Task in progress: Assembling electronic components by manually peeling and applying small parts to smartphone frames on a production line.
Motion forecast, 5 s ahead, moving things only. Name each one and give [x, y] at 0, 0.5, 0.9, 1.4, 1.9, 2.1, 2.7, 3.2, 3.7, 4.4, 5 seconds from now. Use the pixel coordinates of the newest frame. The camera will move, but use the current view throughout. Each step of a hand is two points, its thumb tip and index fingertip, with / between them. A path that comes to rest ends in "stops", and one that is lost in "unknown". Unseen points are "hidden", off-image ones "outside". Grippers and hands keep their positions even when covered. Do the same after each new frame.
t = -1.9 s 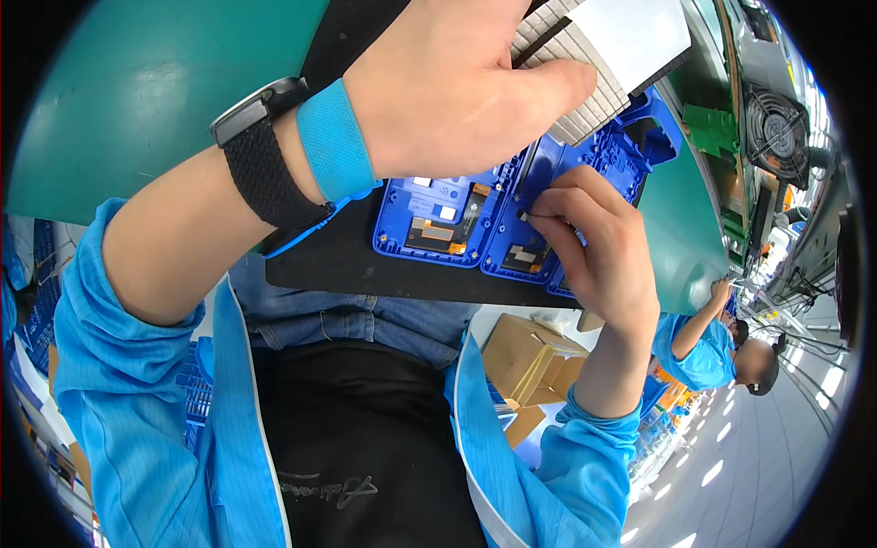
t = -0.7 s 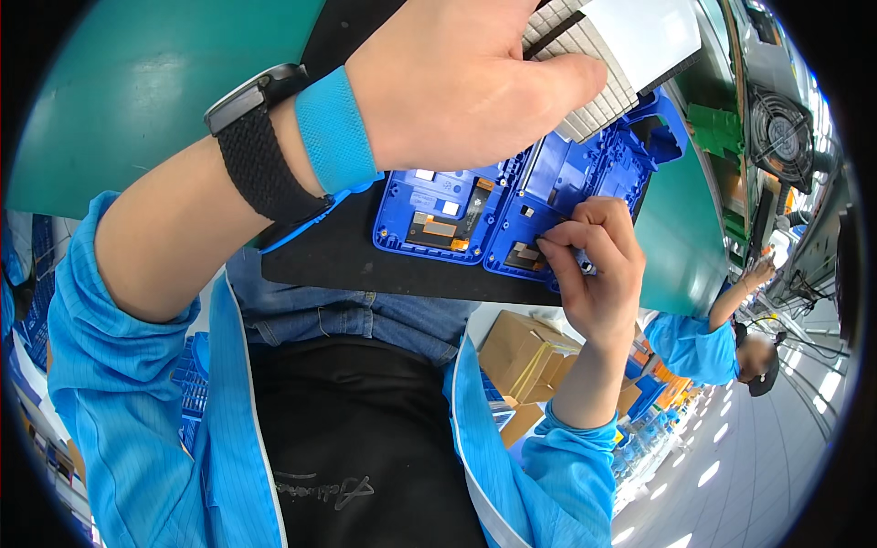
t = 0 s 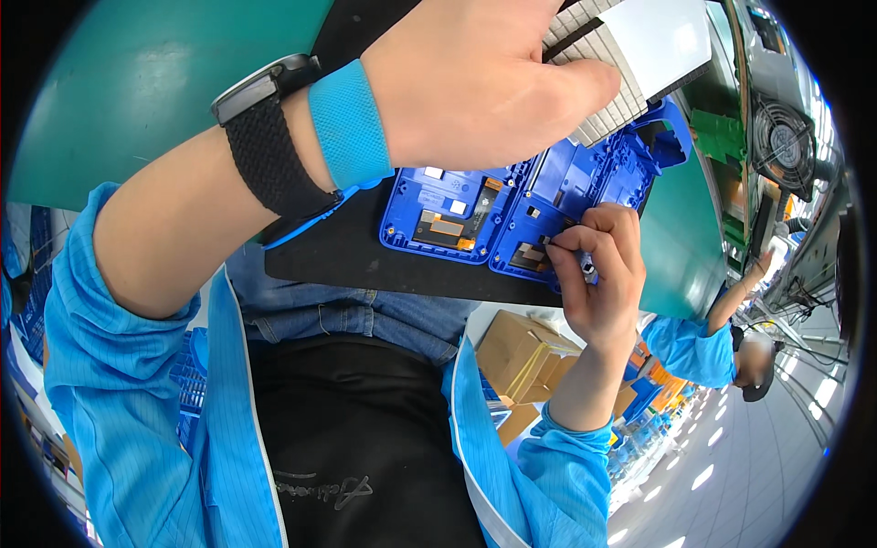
stack of gray foam pad sheets: [625, 62] [623, 59] [635, 65] [638, 79] [631, 80] [615, 32] outside outside outside outside outside
left hand: [630, 72]/[627, 24] [631, 71]/[628, 25] [602, 103]/[611, 30] [613, 120]/[620, 44] [600, 124]/[613, 54] [600, 65]/outside outside unknown
right hand: [554, 246]/[567, 240] [554, 247]/[566, 241] [628, 206]/[643, 205] [641, 153]/[655, 149] [629, 141]/[638, 146] [643, 155]/[649, 161] [477, 176]/[481, 164] [476, 175]/[478, 163] [500, 198]/[505, 191] [493, 218]/[501, 189] [364, 391]/[378, 360]

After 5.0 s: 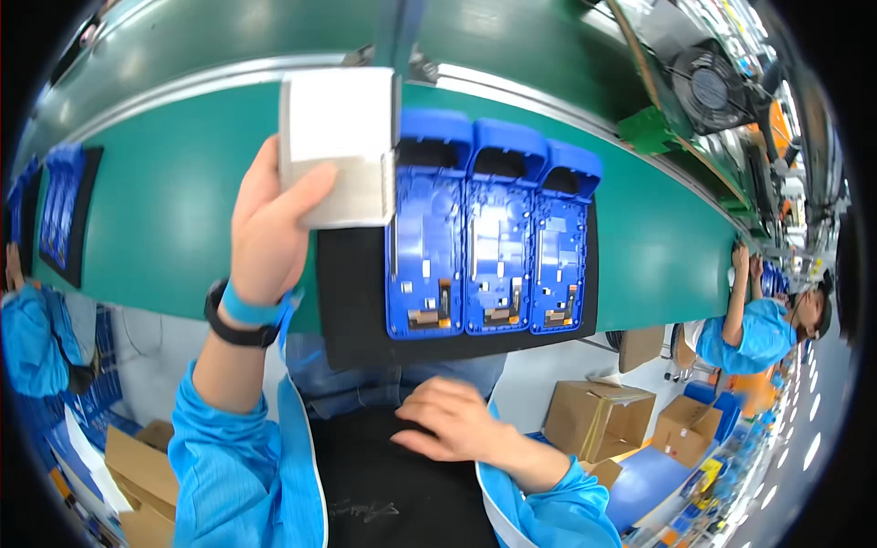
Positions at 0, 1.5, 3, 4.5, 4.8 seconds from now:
stack of gray foam pad sheets: [340, 148] [88, 264] [309, 391] [368, 233] [372, 223]
black tray with three blue housings: [469, 240] [684, 259] [737, 278] stops
black tray with three blue housings: [66, 212] [88, 206] [236, 278] [348, 269] [348, 269]
left hand: [322, 168]/[321, 126] [85, 281]/[86, 271] [289, 412]/[307, 376] [351, 275]/[362, 218] [352, 266]/[356, 211]
right hand: [397, 437]/[402, 409] [674, 323]/[670, 318] [358, 303]/[384, 252] [418, 274]/[415, 275] [422, 272]/[417, 278]

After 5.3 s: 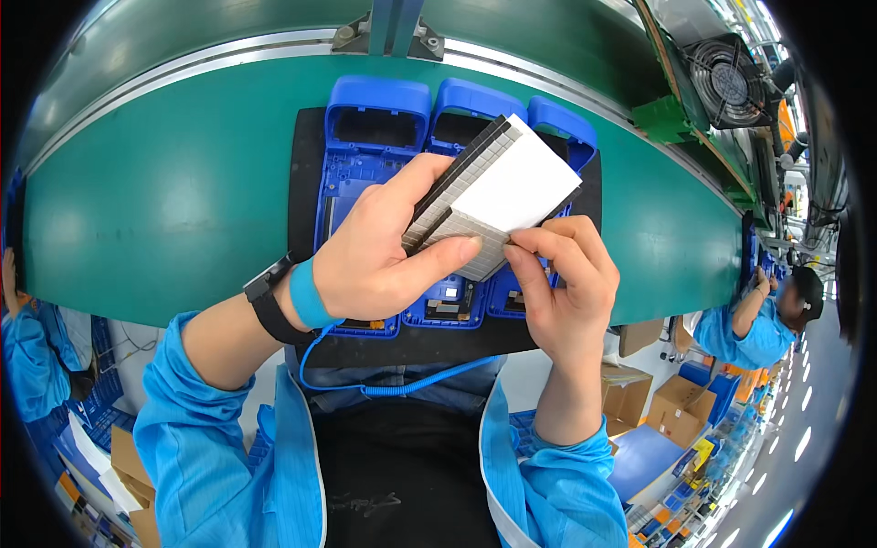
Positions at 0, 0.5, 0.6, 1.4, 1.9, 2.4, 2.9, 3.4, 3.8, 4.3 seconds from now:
stack of gray foam pad sheets: [493, 196] [492, 201] [490, 192] [470, 170] [472, 175] [475, 176] [476, 174] [475, 177] [470, 178] [489, 190]
left hand: [472, 248]/[475, 178] [469, 249]/[473, 183] [474, 237]/[466, 173] [461, 203]/[457, 150] [460, 197]/[458, 143] [461, 195]/[460, 142] [469, 190]/[462, 147] [466, 189]/[462, 150] [466, 205]/[466, 151] [475, 236]/[480, 174]
right hand: [515, 244]/[521, 239] [510, 244]/[512, 242] [511, 256]/[511, 250] [559, 270]/[559, 269] [529, 267]/[526, 262] unknown

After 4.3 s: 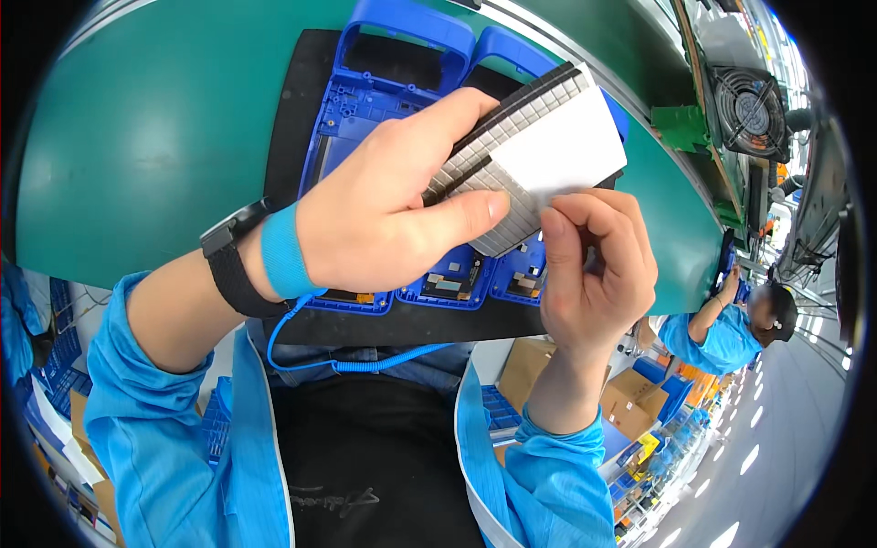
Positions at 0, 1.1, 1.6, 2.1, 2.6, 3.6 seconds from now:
stack of gray foam pad sheets: [532, 155] [465, 57] [480, 63] [482, 66] [489, 69] [521, 137]
left hand: [511, 205]/[518, 135] [481, 94]/[496, 23] [493, 101]/[499, 28] [496, 101]/[497, 29] [486, 97]/[476, 41] [495, 187]/[508, 127]
right hand: [544, 210]/[557, 205] [460, 240]/[460, 236] [462, 239]/[463, 233] [479, 252]/[481, 248] [481, 262]/[482, 260] [526, 172]/[540, 169]

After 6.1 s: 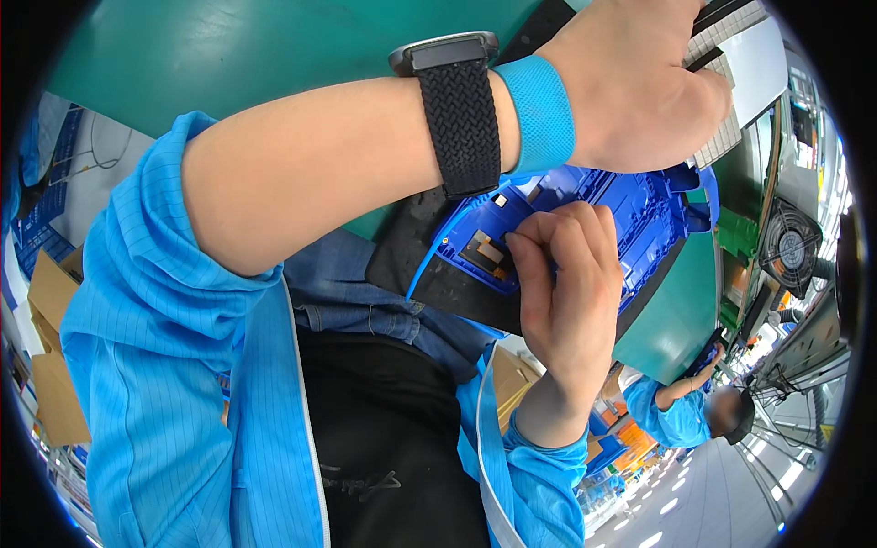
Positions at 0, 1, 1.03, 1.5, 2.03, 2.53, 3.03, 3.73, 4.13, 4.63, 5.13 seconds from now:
stack of gray foam pad sheets: [733, 75] outside outside hidden hidden hidden hidden [153, 110] [330, 293] [431, 79] [564, 104]
black tray with three blue housings: [555, 199] [580, 192] [579, 193] [582, 204] [605, 278] [612, 286] [638, 274] [670, 317] stops
black tray with three blue housings: hidden hidden hidden hidden hidden hidden hidden outside [293, 58] [468, 144] [462, 133]
right hand: [513, 244]/[523, 238] [431, 299]/[387, 314] [426, 302]/[383, 316] [449, 286]/[417, 273] [592, 368]/[591, 355] [602, 353]/[592, 347] [625, 365]/[623, 370] [261, 98]/[278, 73] [425, 155]/[462, 113] [571, 251]/[594, 235] [595, 230]/[608, 230]

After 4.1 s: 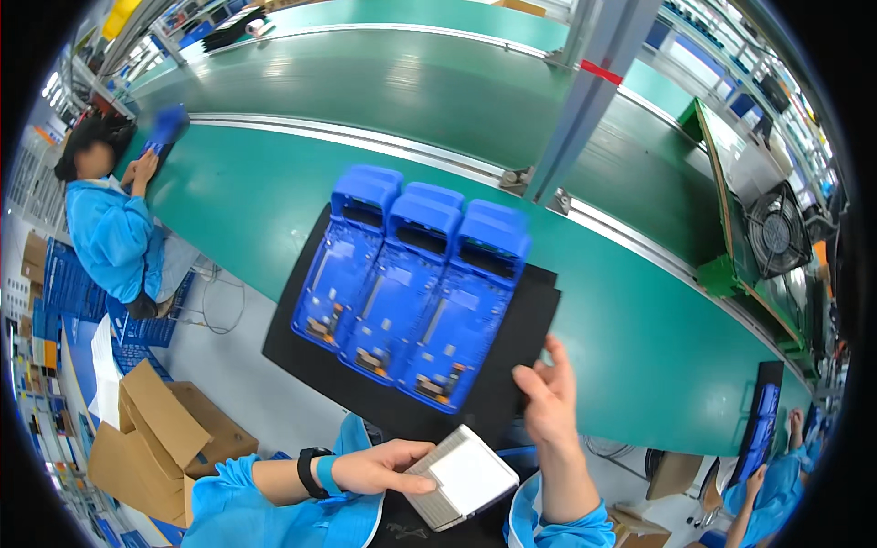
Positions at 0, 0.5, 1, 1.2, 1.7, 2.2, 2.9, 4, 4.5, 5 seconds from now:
stack of gray foam pad sheets: [459, 478] [514, 326] [599, 304] [595, 312] [591, 309] [593, 294] [574, 274] [573, 281] stops
black tray with three blue housings: [411, 308] [549, 349] [541, 347] stops
left hand: [426, 483]/[449, 465] [490, 344]/[500, 312] [582, 324]/[589, 295] [570, 338]/[588, 299] [566, 347]/[588, 302] [567, 324]/[575, 282] [566, 289]/[569, 257] [571, 285]/[570, 265] stops
right hand: [519, 370]/[538, 330] [650, 401]/[665, 379] [654, 378]/[663, 373] [597, 344]/[606, 338] [580, 337]/[589, 330] [601, 341]/[602, 346] [604, 390]/[605, 386] [611, 401]/[614, 397] stops

